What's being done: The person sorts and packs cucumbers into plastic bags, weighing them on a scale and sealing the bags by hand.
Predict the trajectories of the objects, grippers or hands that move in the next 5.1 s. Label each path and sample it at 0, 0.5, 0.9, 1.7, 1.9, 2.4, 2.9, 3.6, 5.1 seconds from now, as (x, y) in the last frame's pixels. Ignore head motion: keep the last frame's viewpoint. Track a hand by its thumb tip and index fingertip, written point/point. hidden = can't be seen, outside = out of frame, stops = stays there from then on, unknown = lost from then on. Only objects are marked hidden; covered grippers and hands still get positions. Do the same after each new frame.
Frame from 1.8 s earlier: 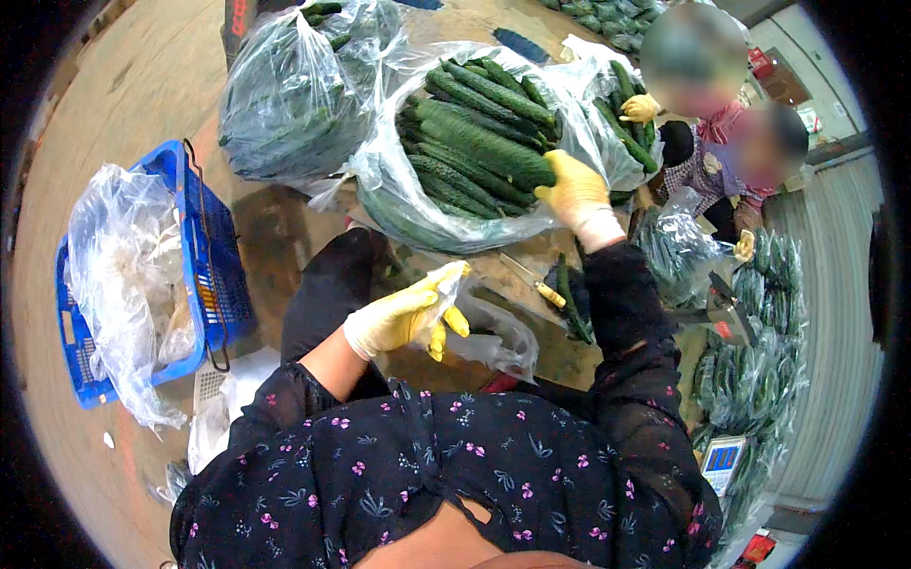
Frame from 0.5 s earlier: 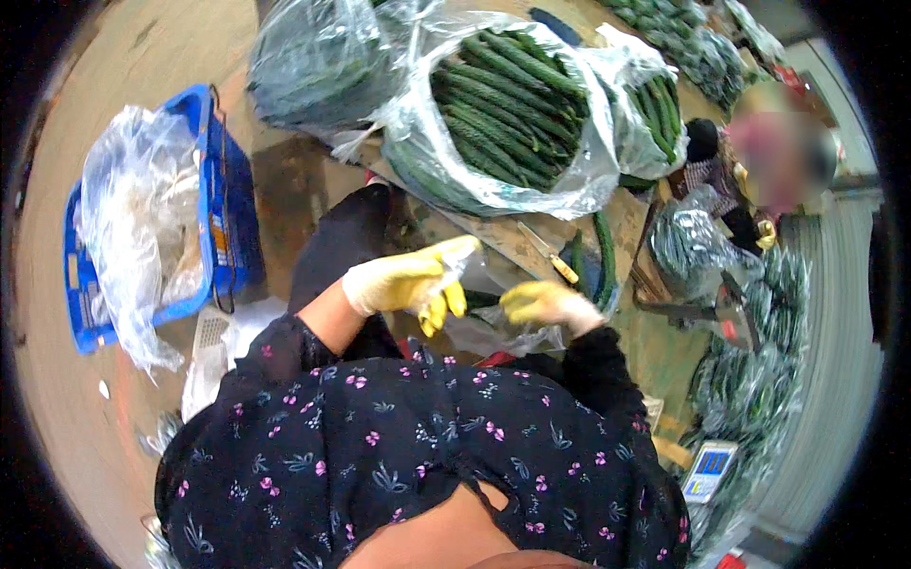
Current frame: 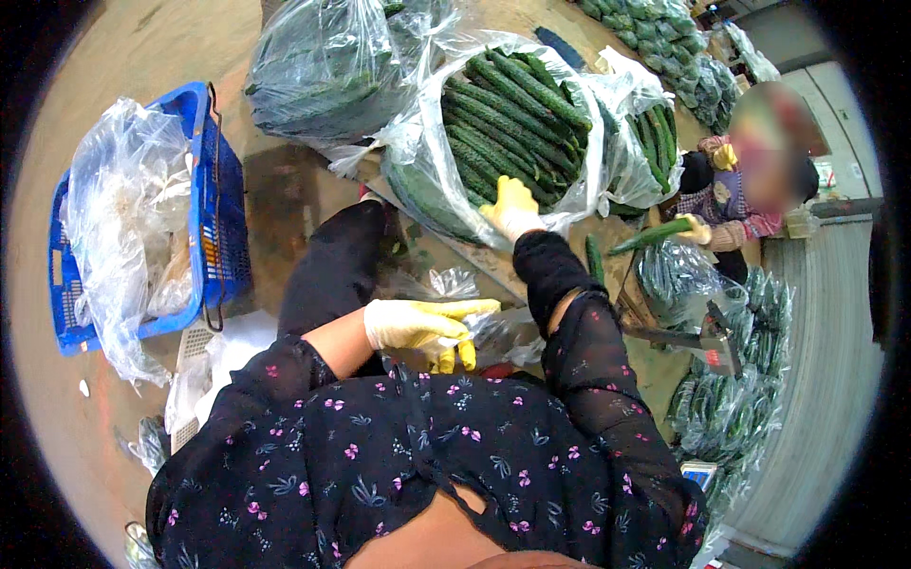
clear plastic bag: (477, 316) (496, 315) (506, 322) (505, 323) (510, 326) (507, 336) (502, 341) (492, 325) (506, 319)
pair of green cucumbers: hidden (481, 173) (483, 160) (469, 159) (481, 142) (603, 194) (615, 276) (472, 324) hidden
left hand: (465, 332)/(491, 308) (452, 325)/(483, 298) (457, 320)/(483, 295) (459, 317)/(483, 295) (463, 314)/(486, 292) (463, 297)/(487, 276) (451, 282)/(479, 268) (448, 283)/(474, 256) (464, 289)/(484, 259)
right hand: (493, 206)/(503, 187) (518, 197)/(533, 184) (496, 210)/(517, 199) (490, 203)/(501, 190) (496, 193)/(507, 181) (589, 259)/(572, 250) (589, 291)/(580, 244) (486, 327)/(482, 305) (533, 261)/(511, 239)

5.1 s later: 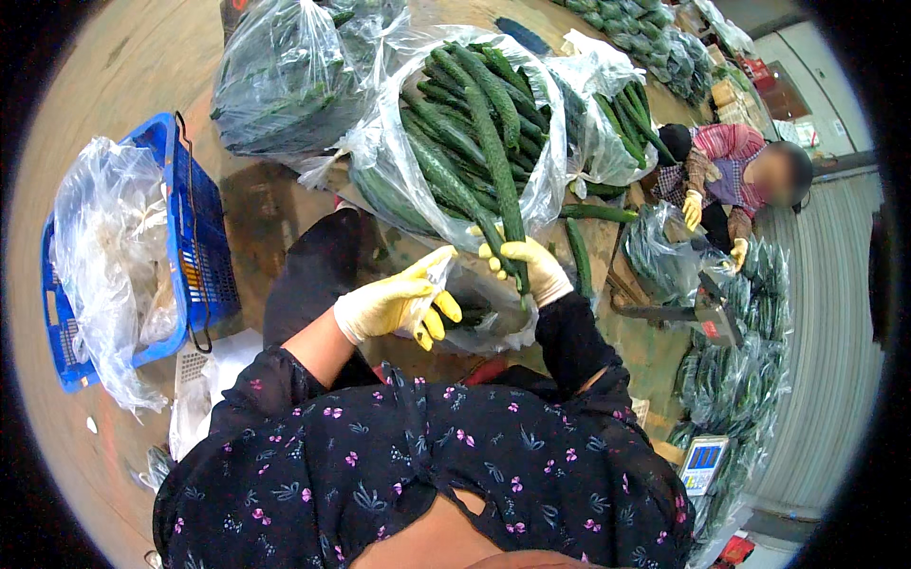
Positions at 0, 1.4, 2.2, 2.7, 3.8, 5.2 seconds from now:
clear plastic bag: (481, 310) (458, 315) (488, 321) (468, 314) (481, 330) (466, 312)
pair of green cucumbers: (481, 185) (485, 325) hidden hidden hidden hidden
green cucumber: hidden (465, 133) (465, 133) (439, 128) (486, 324) hidden
curved green cucumbers: (491, 85) (491, 85) (491, 85) (491, 85) (491, 85) (465, 105)
left hand: (432, 284)/(454, 252) (380, 247)/(420, 237) (410, 268)/(444, 259) (416, 274)/(448, 252) (390, 294)/(430, 273) (400, 297)/(435, 264)
right hand: (505, 248)/(481, 229) (508, 350)/(509, 339) (530, 264)/(518, 258) (456, 158)/(470, 143) (442, 335)/(440, 312) (486, 181)/(503, 153)

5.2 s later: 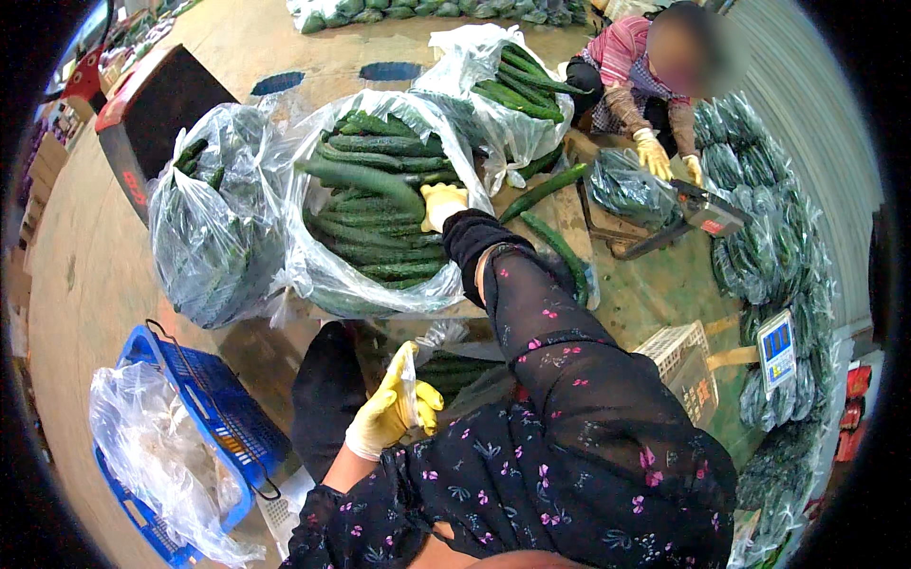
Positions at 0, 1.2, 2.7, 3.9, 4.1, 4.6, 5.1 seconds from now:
clear plastic bag: (455, 373) (479, 367) (471, 374) (452, 376) (454, 383) (452, 381) (445, 370)
curved green cucumbers: (367, 178) (593, 200) hidden hidden hidden hidden hidden
long green cucumber: hidden hidden hidden (377, 205) (436, 222) (453, 359) hidden
left hand: (388, 395)/(411, 344) (388, 381)/(412, 336) (362, 390)/(394, 361) (385, 379)/(406, 342) (380, 373)/(404, 339) (374, 375)/(404, 341) (381, 382)/(408, 343)
right hand: (427, 230)/(428, 195) (574, 230)/(567, 237) (540, 340)/(541, 335) (417, 225)/(401, 235) (452, 311)/(427, 303) (489, 360)/(473, 351) (432, 233)/(445, 202)

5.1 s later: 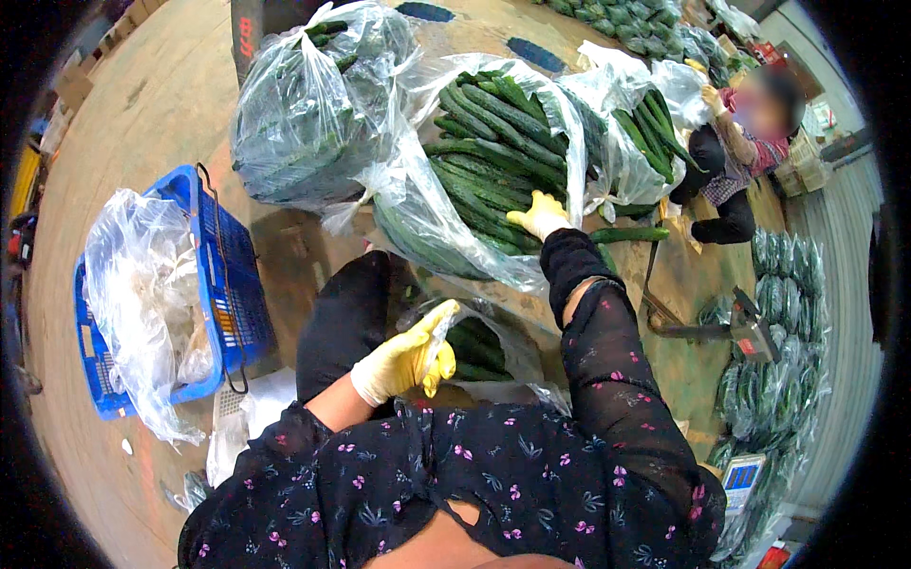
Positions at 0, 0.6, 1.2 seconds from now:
clear plastic bag: (484, 349) (489, 348) (501, 369)
pair of green cucumbers: (481, 202) (477, 196) (557, 349)
right hand: (514, 217)/(538, 196) (500, 230)/(510, 203) (605, 416)/(605, 383)

